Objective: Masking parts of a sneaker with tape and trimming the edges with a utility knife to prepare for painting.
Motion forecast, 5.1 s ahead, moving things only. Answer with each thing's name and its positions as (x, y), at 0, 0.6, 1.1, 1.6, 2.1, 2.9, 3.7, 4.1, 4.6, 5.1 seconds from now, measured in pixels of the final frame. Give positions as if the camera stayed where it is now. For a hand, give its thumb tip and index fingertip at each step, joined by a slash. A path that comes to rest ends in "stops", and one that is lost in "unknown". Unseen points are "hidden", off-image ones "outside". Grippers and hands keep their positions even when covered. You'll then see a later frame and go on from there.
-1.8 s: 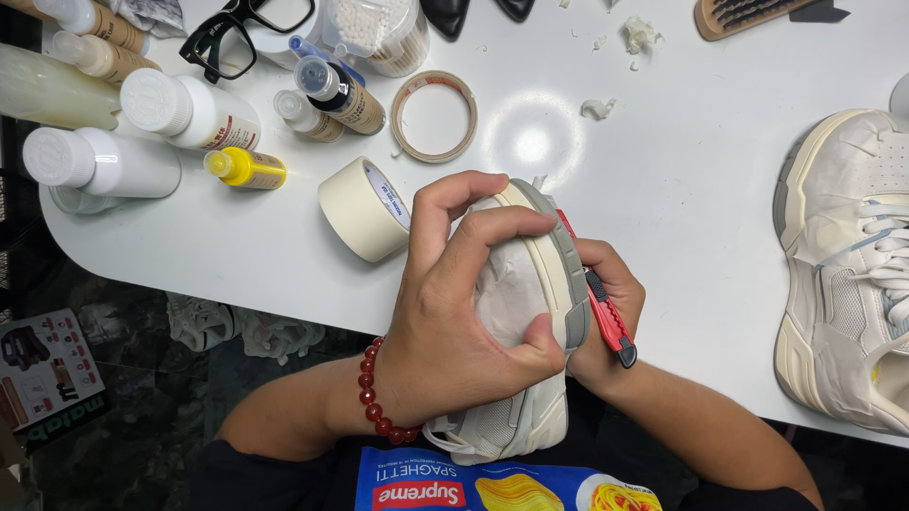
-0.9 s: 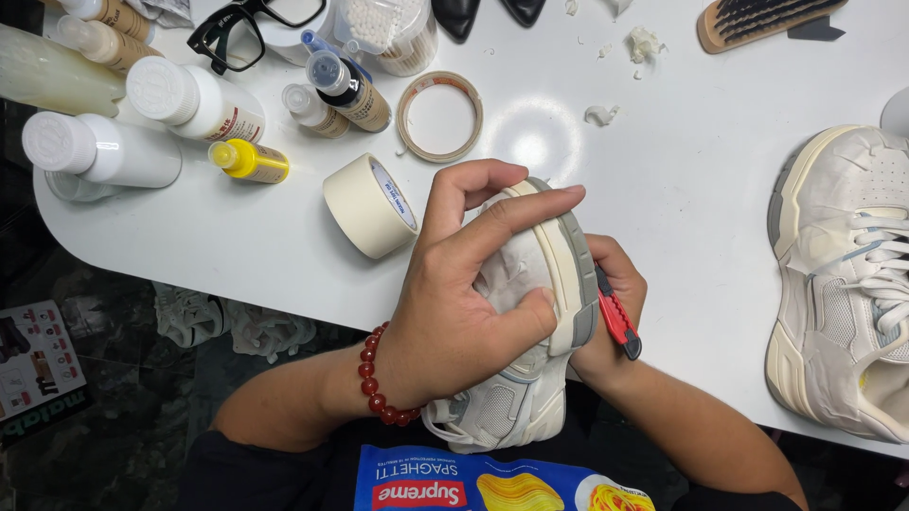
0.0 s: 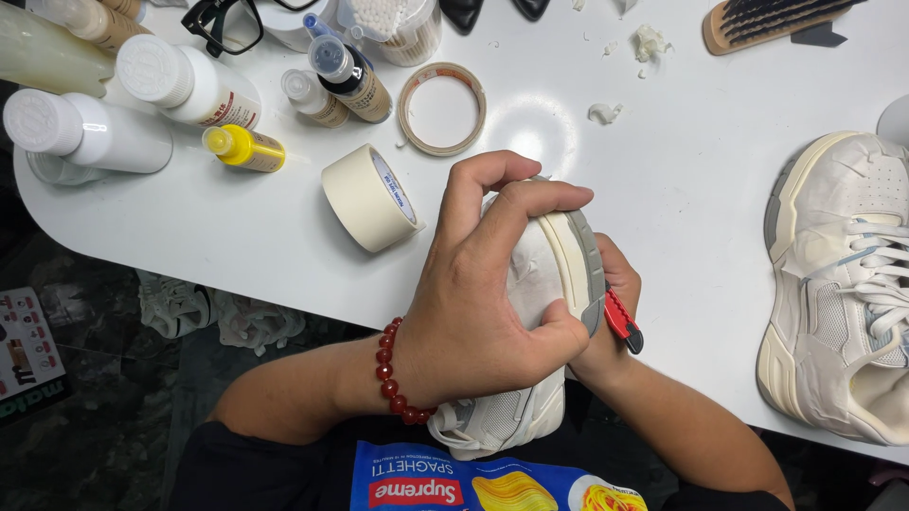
white sneaker with grey sole: (525, 312) (521, 332) (523, 344) (532, 326) (527, 319) (518, 316) (542, 334) (537, 351) (539, 351) (583, 320)
red utility knife: (616, 312) (616, 322) (623, 327) (621, 306) (605, 297) (610, 269) (656, 198) (645, 205) (622, 237) (661, 205)
left hand: (547, 310)/(568, 205) (540, 274)/(574, 231) (564, 291)/(568, 178) (568, 351)/(527, 170) (536, 340)/(498, 168) (537, 273)/(534, 169) (540, 263)/(513, 167) (516, 278)/(515, 189) (513, 263)/(534, 188) (550, 191)/(581, 153)
right hand: (540, 280)/(548, 248) (551, 285)/(554, 257) (553, 282)/(550, 239) (554, 256)/(546, 225) (550, 263)/(547, 239) (558, 236)/(545, 226) (624, 150)/(634, 161) (617, 160)/(623, 179) (587, 227)/(585, 192) (635, 181)/(636, 156)

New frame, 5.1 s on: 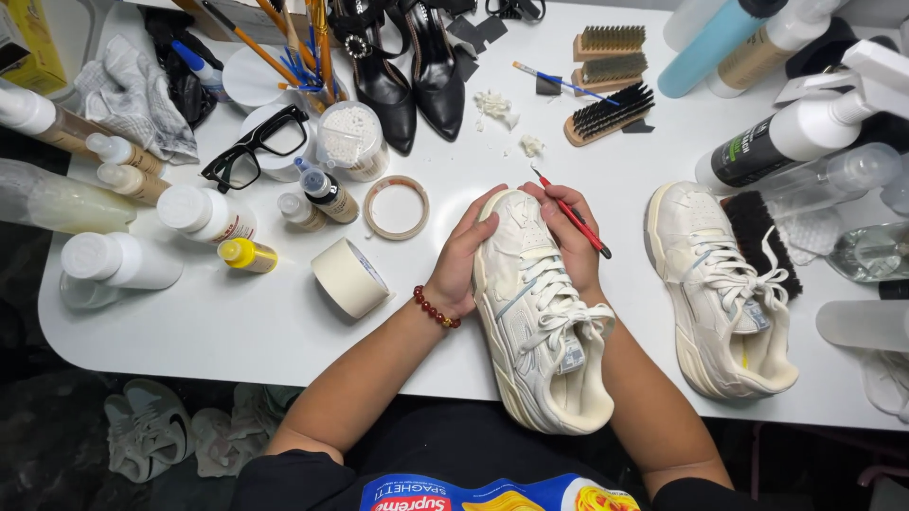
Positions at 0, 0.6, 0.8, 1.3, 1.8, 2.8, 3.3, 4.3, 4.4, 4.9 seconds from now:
white sneaker with grey sole: (540, 312) (539, 298) (534, 290) (541, 281) (539, 246) (535, 234) (533, 227) (571, 281) (576, 282) (592, 282)
red utility knife: (572, 216) (567, 202) (558, 201) (562, 193) (574, 217) (579, 208) (573, 199) (600, 190) (600, 188) (611, 171)
left hand: (493, 215)/(510, 190) (497, 210)/(508, 177) (494, 206)/(503, 177) (503, 198)/(504, 167) (517, 192)/(515, 149) (516, 193)/(518, 145) (508, 197)/(515, 154) (514, 187)/(530, 153) (518, 192)/(538, 158) (508, 198)/(502, 137)
right hand: (551, 202)/(548, 187) (544, 198)/(540, 185) (536, 194)/(531, 185) (539, 186)/(535, 176) (538, 267)/(546, 192) (534, 255)/(562, 176) (532, 241)/(556, 168) (579, 188)/(576, 178) (580, 185)/(571, 174) (609, 190)/(589, 162)

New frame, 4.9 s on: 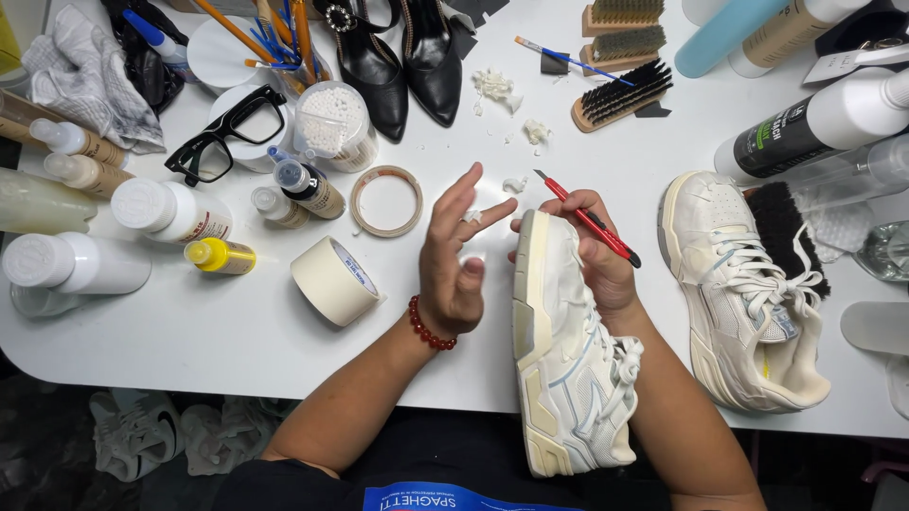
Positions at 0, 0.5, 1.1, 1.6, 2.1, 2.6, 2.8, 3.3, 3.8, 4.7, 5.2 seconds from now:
white sneaker with grey sole: (568, 345) (573, 349) (570, 347) (564, 339) (563, 335) (560, 326) (564, 334) (578, 332) (596, 338) (508, 226) (471, 194)
red utility knife: (589, 220) (600, 220) (601, 219) (595, 214) (598, 209) (594, 205) (595, 204) (596, 200) (597, 206) (657, 206) (593, 210)
small crumpled tape scrap: (472, 216) (457, 193) (465, 146) (453, 153) (440, 161) (425, 169) stops
left hand: (472, 259)/(465, 188) (469, 200)/(427, 141) (486, 147)/(483, 135) (436, 168)/(415, 102) (475, 196)/(456, 150) (530, 379)/(507, 266) (524, 354)/(514, 263) (524, 328)/(515, 252) (547, 371)/(521, 248) (438, 206)/(511, 202) (421, 176)/(496, 174)
right hand: (587, 244)/(566, 205) (602, 256)/(581, 206) (596, 249)/(578, 204) (586, 239)/(574, 197) (589, 235)/(577, 191) (580, 228)/(573, 189) (584, 212)/(574, 184) (590, 197)/(572, 182) (589, 189)/(566, 181) (689, 191)/(650, 160) (580, 198)/(589, 178)

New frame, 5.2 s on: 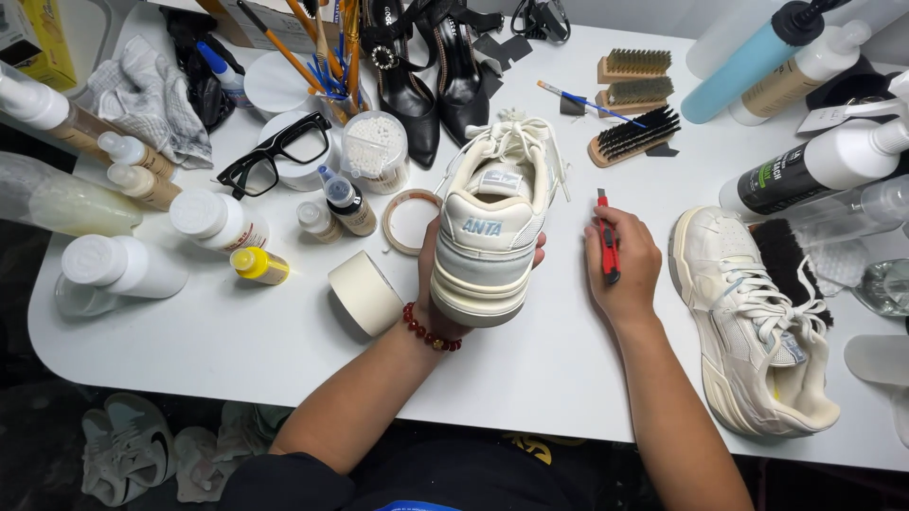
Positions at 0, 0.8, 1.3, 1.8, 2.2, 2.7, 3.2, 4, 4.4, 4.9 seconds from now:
white sneaker with grey sole: (494, 220) (499, 234) (520, 254) (519, 300) (501, 287) (514, 291) (532, 274) stops
wide cream masking tape roll: (365, 292) (365, 292) (365, 292) (365, 292) (360, 295) (334, 286) (413, 385) outside outside (564, 477)
left hand: (451, 200)/(518, 200) (453, 206)/(510, 200) (495, 275)/(464, 200) (389, 357)/(351, 328) (382, 329)/(322, 282) (359, 333)/(296, 291) (442, 454)/(398, 437) (536, 504)/(529, 466) (536, 490)/(532, 473) (540, 419)/(537, 412)
right hand: (594, 227)/(602, 209) (602, 244)/(621, 216) (541, 372)/(557, 317) (530, 421)/(543, 381) (511, 395)/(523, 353) (539, 377)/(559, 353) (470, 432)/(475, 407) (538, 498)/(537, 482) (538, 488)/(532, 470) outside

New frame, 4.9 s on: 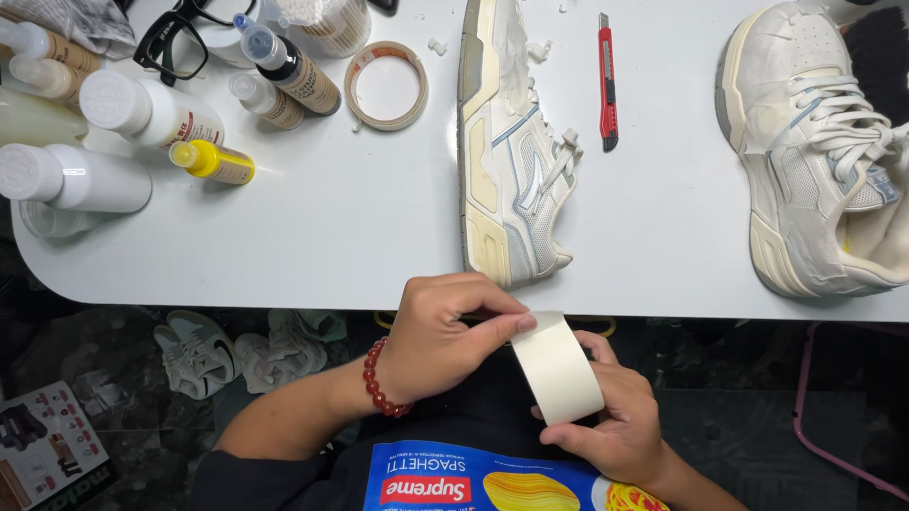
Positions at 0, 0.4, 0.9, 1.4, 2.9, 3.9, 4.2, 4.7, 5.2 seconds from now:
wide cream masking tape roll: (558, 372) (571, 347) (570, 347) (560, 332) (566, 304) (551, 342) (578, 337) (615, 400) (574, 299)
left hand: (524, 317)/(522, 310) (547, 228)/(546, 220) (543, 224)/(535, 213) (537, 223)/(529, 214) (539, 222)/(527, 213) (519, 230)/(533, 215) (526, 344)/(530, 274) (543, 314)/(546, 242) (553, 202)/(548, 187)
right hand: (540, 439)/(546, 402) (559, 382)/(575, 349) (555, 349)/(557, 296) (545, 335)/(539, 278) (537, 331)/(525, 276) (543, 337)/(529, 288) (563, 362)/(554, 324) (589, 487)/(592, 462) (534, 315)/(546, 259)

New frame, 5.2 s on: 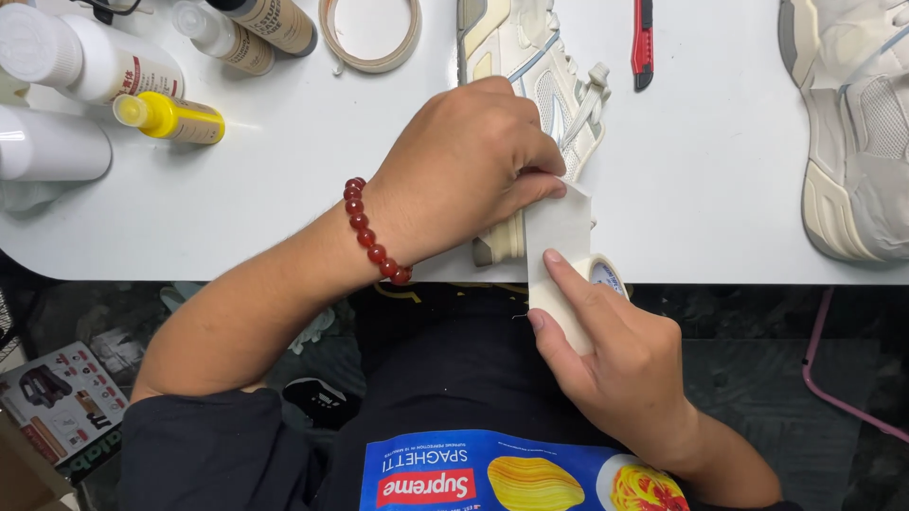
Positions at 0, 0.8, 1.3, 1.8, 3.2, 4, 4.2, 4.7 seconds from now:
white sneaker with grey sole: (540, 88) (540, 88) (540, 88) (540, 88) (489, 85) (472, 92) (466, 95) (461, 86)
wide cream masking tape roll: (579, 305) (582, 295) (587, 293) (584, 292) (572, 275) (563, 341) (554, 325) (565, 301)
left hand: (557, 185)/(551, 168) (563, 193)/(551, 174) (560, 189)/(548, 170) (557, 190)/(539, 172) (507, 202)/(409, 67) (469, 228)/(366, 57) (485, 229)/(359, 63) (501, 239)/(329, 69)
right hand: (534, 316)/(547, 255) (542, 311)/(534, 253) (545, 309)/(536, 250) (544, 310)/(537, 249) (565, 256)/(598, 189) (549, 279)/(626, 195) (554, 279)/(622, 201) (581, 253)/(581, 225)

